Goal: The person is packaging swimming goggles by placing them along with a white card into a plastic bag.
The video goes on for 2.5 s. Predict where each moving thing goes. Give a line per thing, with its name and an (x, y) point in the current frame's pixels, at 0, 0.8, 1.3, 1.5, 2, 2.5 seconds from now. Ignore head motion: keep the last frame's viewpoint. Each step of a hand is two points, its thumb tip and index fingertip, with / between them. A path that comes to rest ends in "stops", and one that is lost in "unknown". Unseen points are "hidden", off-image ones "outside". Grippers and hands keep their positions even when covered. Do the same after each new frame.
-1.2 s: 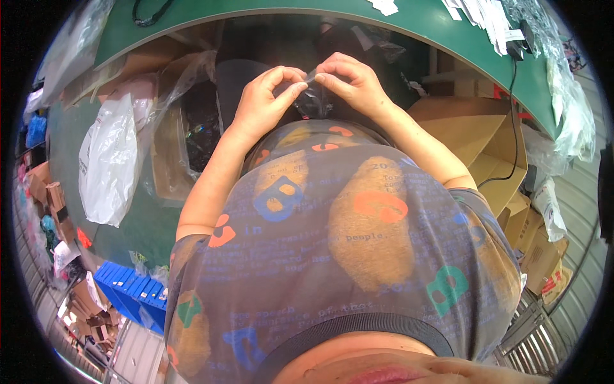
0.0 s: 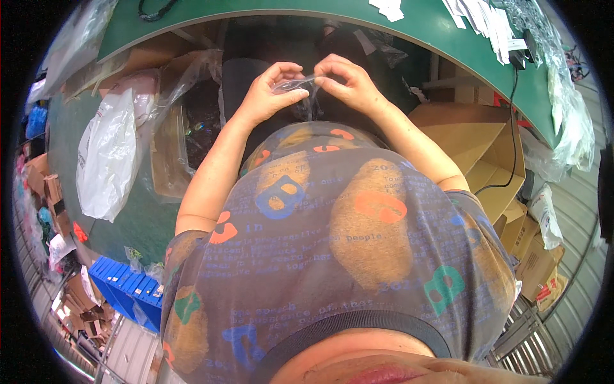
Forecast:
left hand: (303, 95)/(300, 71) (309, 103)/(304, 75) (311, 97)/(306, 66) (313, 96)/(308, 62) (317, 96)/(305, 64) (305, 85)/(306, 82)
right hand: (320, 83)/(319, 76) (311, 90)/(307, 82) (311, 88)/(308, 81) (309, 90)/(306, 82) (298, 89)/(304, 86) (320, 83)/(319, 76)

